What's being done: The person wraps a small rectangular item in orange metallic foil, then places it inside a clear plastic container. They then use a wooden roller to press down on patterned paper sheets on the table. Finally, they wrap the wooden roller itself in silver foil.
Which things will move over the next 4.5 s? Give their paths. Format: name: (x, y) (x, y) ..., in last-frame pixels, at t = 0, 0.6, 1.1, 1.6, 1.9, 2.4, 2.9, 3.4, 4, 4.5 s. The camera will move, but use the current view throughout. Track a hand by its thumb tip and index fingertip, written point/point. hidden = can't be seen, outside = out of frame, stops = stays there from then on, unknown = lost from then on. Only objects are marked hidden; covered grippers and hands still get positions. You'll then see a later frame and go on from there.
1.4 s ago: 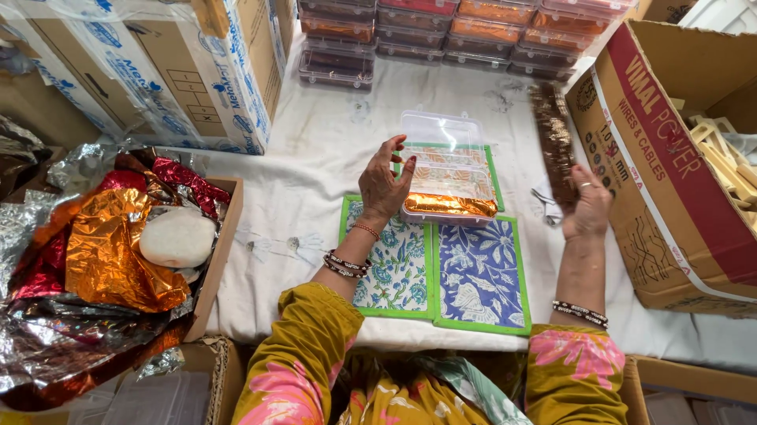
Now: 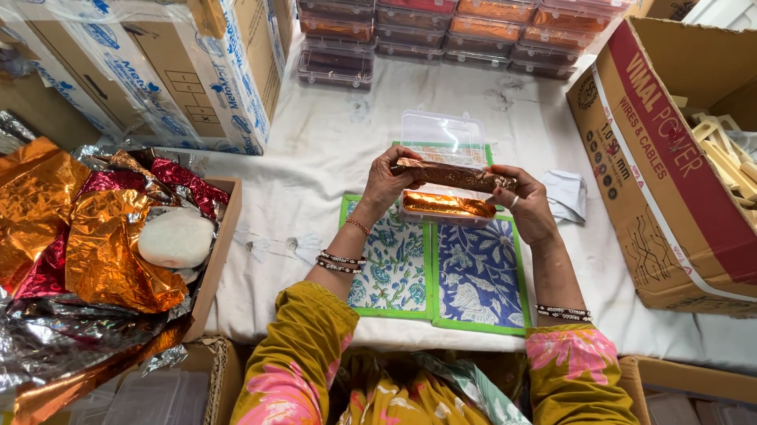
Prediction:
copper-brown foil-wrapped roll: (454, 176) (461, 174) (462, 172) (453, 180) (450, 184) (450, 184) stops
left hand: (421, 170)/(419, 160) (431, 179)/(428, 161) (432, 177)/(429, 161) (427, 179)/(413, 171) (426, 182)/(410, 180) (423, 182)/(408, 182) (425, 184)/(402, 157) (384, 141)/(400, 145) (396, 147)/(410, 147) (407, 151)/(422, 161)
right hand: (497, 189)/(493, 170) (506, 179)/(499, 166) (501, 181)/(503, 165) (488, 182)/(485, 179) (485, 180)/(489, 169) (484, 181)/(488, 178) (486, 178)/(482, 182) (527, 167)/(503, 161) (495, 177)/(489, 189) (524, 166)/(503, 169)

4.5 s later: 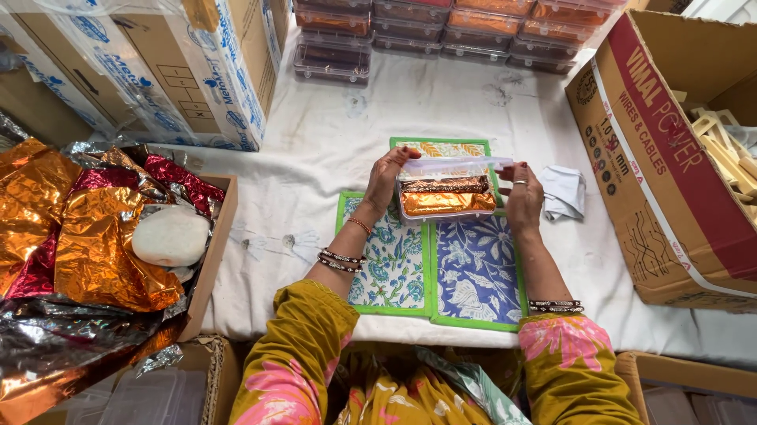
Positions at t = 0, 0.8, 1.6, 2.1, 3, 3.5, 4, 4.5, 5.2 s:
clear plastic container with hinged lid: (446, 191) (446, 191) (445, 191) (450, 169) (405, 104) (340, 60) (345, 31) stops
copper-brown foil-wrapped roll: (444, 184) (445, 185) (443, 183) (450, 159) (401, 101) hidden hidden hidden hidden
left hand: (405, 148)/(420, 158) (418, 188)/(426, 162) (412, 155)/(411, 142) (410, 152)/(393, 136) (362, 115)/(351, 115) (301, 73)/(290, 84) (325, 69)/(304, 70) (376, 88)/(359, 70) (473, 225)/(466, 184)
right hand: (524, 162)/(502, 166) (484, 182)/(486, 174) (489, 175)/(493, 161) (495, 172)/(488, 163) (499, 171)/(477, 168) (484, 174)/(466, 176) (475, 172)/(462, 177) (474, 171)/(465, 176) (478, 176)/(468, 187)

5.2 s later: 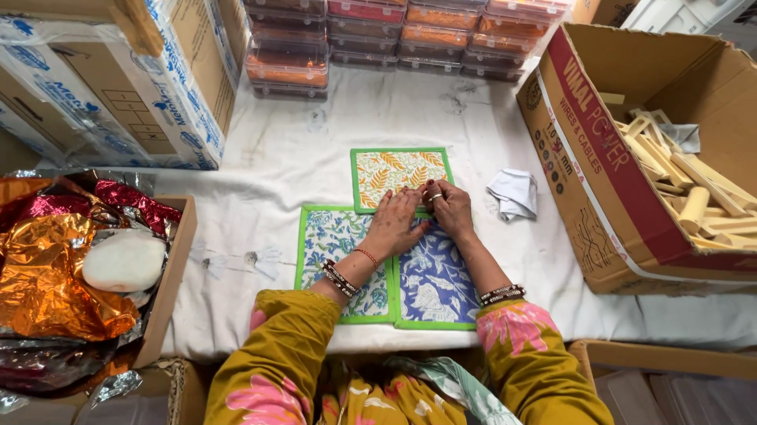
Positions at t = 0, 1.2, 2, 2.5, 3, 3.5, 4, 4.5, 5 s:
cream slotted roller: hidden hidden hidden (680, 97) (689, 96) (667, 114) (678, 99) (655, 75) (429, 165)
cream slotted stick pieces: hidden hidden hidden (703, 84) (713, 86) (688, 103) (688, 92) (683, 77) (439, 167)
left hand: (429, 226)/(420, 188) (427, 212)/(427, 202) (429, 220)/(428, 207) (428, 217)/(427, 206) (430, 218)/(429, 207) (429, 219)/(429, 207) (428, 218)/(428, 207) (426, 215)/(426, 200) (408, 181)/(405, 167)
right hand: (430, 181)/(423, 192) (624, 173)/(621, 171) (670, 159)/(670, 141) (650, 112)/(657, 98) (658, 108)/(678, 102) (649, 120)/(672, 102) (665, 114)/(692, 95) (619, 89)/(645, 71) (414, 191)/(421, 178)

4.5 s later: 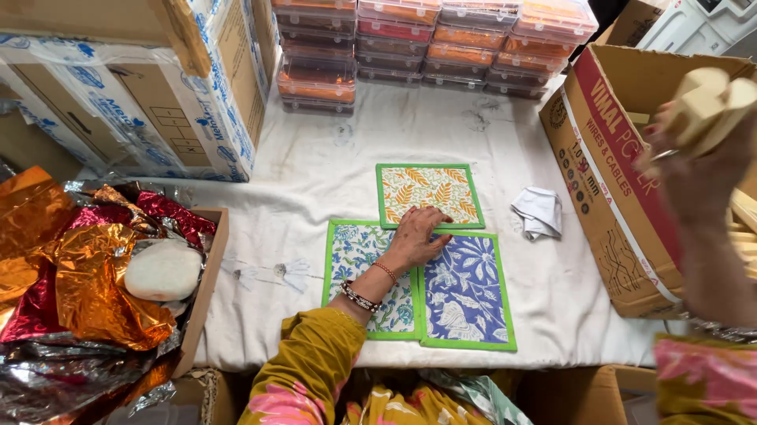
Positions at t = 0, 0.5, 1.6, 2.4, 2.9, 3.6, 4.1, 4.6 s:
cream slotted roller: (700, 112) (454, 186) (429, 208) (428, 208) (421, 212) (427, 212) (431, 203) (382, 184)
cream slotted stick pieces: (730, 116) (465, 190) (457, 198) (459, 202) (463, 197) (451, 201) (417, 198) (424, 217)
left hand: (451, 238)/(451, 222) (435, 204)/(431, 188) (430, 200)/(430, 191) (438, 204)/(429, 191) (432, 198)/(412, 193) (432, 198)/(413, 174) (443, 210)/(437, 200) (373, 181)/(370, 175)
right hand: (661, 124)/(688, 107) (439, 213)/(446, 199) (444, 209)/(441, 200) (447, 209)/(444, 200) (453, 205)/(456, 200) (458, 202)/(448, 204) (437, 214)/(444, 188) (419, 239)/(430, 210)

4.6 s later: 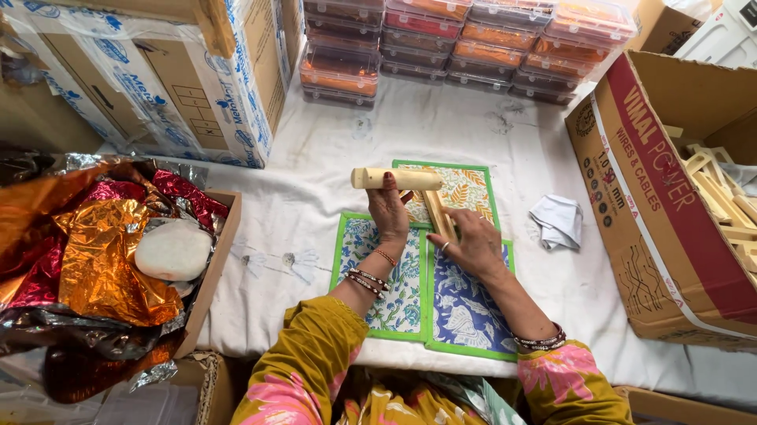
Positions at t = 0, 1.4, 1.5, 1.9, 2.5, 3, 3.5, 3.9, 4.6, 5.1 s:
cream slotted roller: (397, 179) (417, 189) (423, 191) (445, 199) (480, 201) (448, 211) (457, 208) (458, 214) (447, 211) (447, 212)
small white cloth: (556, 221) (556, 221) (556, 221) (556, 221) (556, 221) (556, 221) (556, 221) (546, 208) (457, 213) (462, 200)
left hand: (388, 176)/(386, 169) (409, 177)/(407, 169) (419, 181)/(415, 172) (454, 209)/(443, 194) (431, 187)/(431, 175) (448, 199)/(440, 189) (445, 217)/(446, 203) (446, 226)/(442, 202) (439, 224)/(437, 201) (442, 225)/(436, 203)
right hand: (431, 238)/(445, 209) (646, 181)/(666, 175) (541, 190)/(529, 176) (439, 227)/(446, 197) (454, 215)/(462, 205) (446, 227)/(460, 209) (462, 218)/(469, 198) (537, 213)/(552, 200) (463, 202)/(466, 198) (470, 199)/(477, 187)

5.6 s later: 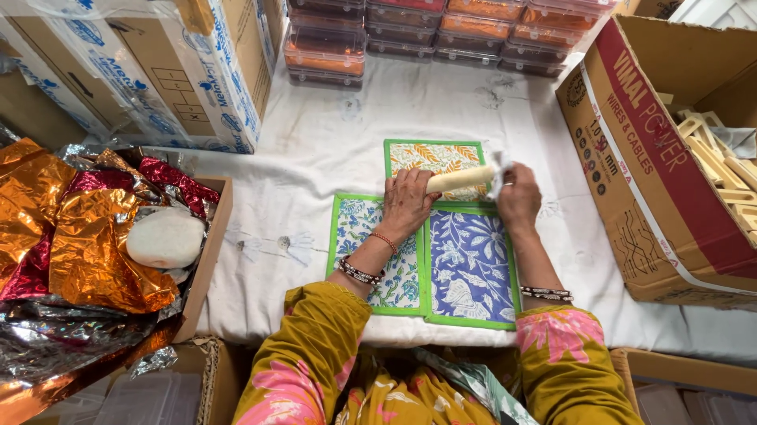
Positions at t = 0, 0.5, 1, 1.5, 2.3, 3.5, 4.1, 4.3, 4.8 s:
cream slotted roller: (453, 181) (482, 167) (462, 171) (435, 177) (454, 191) (449, 185) (480, 170) (480, 169) (427, 177)
small white cloth: (499, 172) (486, 171) (471, 179) (474, 173) (438, 189) (487, 179) (477, 175) (487, 176) (459, 186)
left hand: (441, 196)/(434, 177) (458, 196)/(452, 176) (459, 188)/(442, 151) (429, 167)/(413, 160) (435, 205)/(434, 185) (436, 196)/(432, 178) (453, 206)/(453, 176) (451, 195)/(449, 166) (426, 165)/(406, 154)
right hand: (505, 175)/(505, 170) (482, 172)/(468, 170) (453, 193)/(458, 181) (460, 187)/(468, 171) (437, 203)/(443, 178) (491, 181)/(491, 170) (463, 184)/(460, 178) (461, 183)/(468, 177) (444, 200)/(451, 177)

